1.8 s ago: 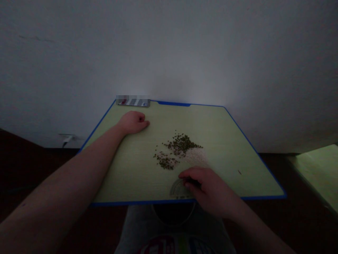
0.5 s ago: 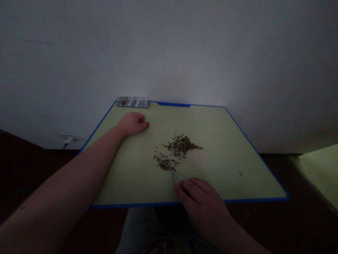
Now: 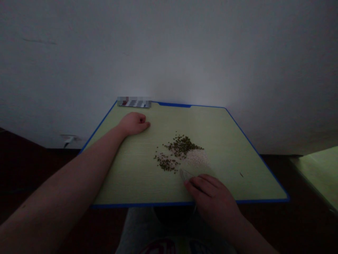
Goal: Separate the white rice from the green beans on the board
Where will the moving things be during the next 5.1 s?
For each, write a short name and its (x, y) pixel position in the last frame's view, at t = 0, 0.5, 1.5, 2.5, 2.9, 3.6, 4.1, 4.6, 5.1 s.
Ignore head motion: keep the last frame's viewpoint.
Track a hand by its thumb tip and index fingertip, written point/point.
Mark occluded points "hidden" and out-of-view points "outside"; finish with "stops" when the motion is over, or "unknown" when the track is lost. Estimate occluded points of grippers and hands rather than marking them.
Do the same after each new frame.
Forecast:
clear plastic protractor: (187, 181) (192, 181) (187, 184) (185, 184) (184, 180) (181, 182) (176, 187) (191, 176) (191, 176)
right hand: (197, 189)/(184, 184) (202, 188)/(191, 183) (195, 192)/(184, 187) (193, 191)/(183, 188) (192, 185)/(182, 182) (189, 188)/(179, 184) (183, 195)/(174, 190) (199, 185)/(189, 179) (198, 183)/(188, 179)

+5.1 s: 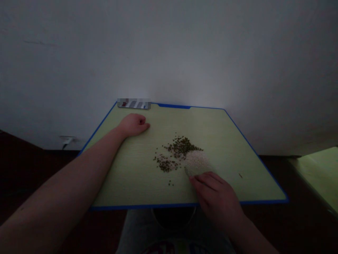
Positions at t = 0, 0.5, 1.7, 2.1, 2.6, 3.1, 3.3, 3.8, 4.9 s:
clear plastic protractor: (191, 177) (187, 175) (186, 179) (184, 176) (184, 179) (192, 172) (193, 177) (189, 180) (185, 176)
right hand: (197, 185)/(188, 180) (194, 183)/(185, 179) (193, 186)/(183, 182) (191, 183)/(181, 178) (192, 185)/(181, 180) (199, 175)/(189, 172) (203, 180)/(190, 179) (198, 185)/(186, 181) (194, 180)/(182, 177)

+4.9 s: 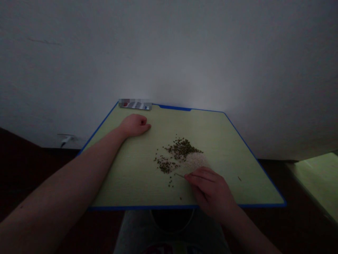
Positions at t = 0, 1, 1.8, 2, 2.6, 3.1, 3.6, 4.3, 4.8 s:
clear plastic protractor: (185, 178) (170, 184) (182, 196) (183, 197) (175, 200) (183, 182) (176, 181) (184, 186) (191, 175)
right hand: (194, 182)/(182, 179) (175, 179)/(164, 178) (188, 191)/(175, 186) (188, 193)/(175, 187) (186, 208)/(174, 204) (194, 196)/(179, 185) (183, 198)/(170, 187) (199, 201)/(181, 189) (200, 186)/(188, 177)

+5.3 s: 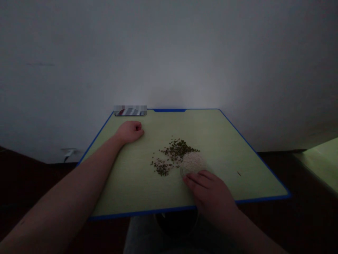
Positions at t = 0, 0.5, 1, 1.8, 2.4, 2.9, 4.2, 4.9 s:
clear plastic protractor: (186, 176) (188, 150) (206, 136) (188, 172) (189, 166) (188, 170) (185, 168) (183, 163)
right hand: (195, 186)/(182, 179) (197, 151)/(191, 148) (208, 138)/(207, 127) (199, 182)/(187, 174) (195, 172)/(187, 165) (195, 176)/(186, 169) (192, 173)/(184, 167) (193, 167)/(179, 162)

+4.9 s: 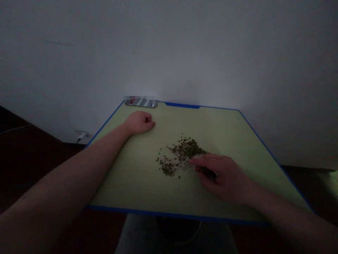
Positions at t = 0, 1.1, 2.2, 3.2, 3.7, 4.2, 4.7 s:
clear plastic protractor: (192, 166) (190, 168) (189, 169) (180, 180) (182, 202) (185, 206) (188, 204)
right hand: (203, 172)/(187, 164) (200, 171)/(185, 166) (199, 172)/(185, 168) (187, 180)/(170, 179) (188, 197)/(172, 197) (193, 203)/(177, 202) (196, 201)/(181, 200)

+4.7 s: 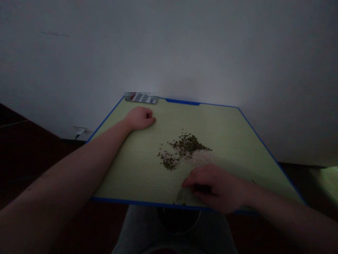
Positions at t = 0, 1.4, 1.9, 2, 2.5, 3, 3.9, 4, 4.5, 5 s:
clear plastic protractor: (189, 196) (187, 197) (177, 199) (171, 192) (188, 183) (199, 179) (193, 185) (187, 185) (184, 175) (194, 178)
right hand: (197, 193)/(183, 192) (193, 195)/(179, 195) (189, 211)/(175, 204) (179, 207)/(168, 199) (202, 199)/(184, 189) (208, 189)/(198, 180) (204, 192)/(192, 188) (200, 194)/(187, 188) (197, 185)/(182, 177) (204, 186)/(191, 178)

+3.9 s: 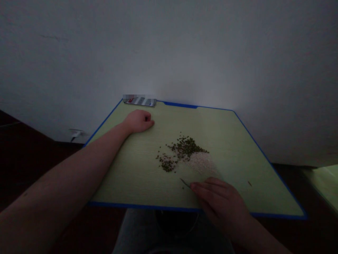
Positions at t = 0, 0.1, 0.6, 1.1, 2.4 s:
clear plastic protractor: (191, 188) (185, 188) (182, 177) (192, 180) (189, 201)
right hand: (201, 194)/(190, 190) (198, 196)/(185, 191) (194, 187)/(180, 180) (202, 188)/(189, 181) (196, 200)/(189, 205)

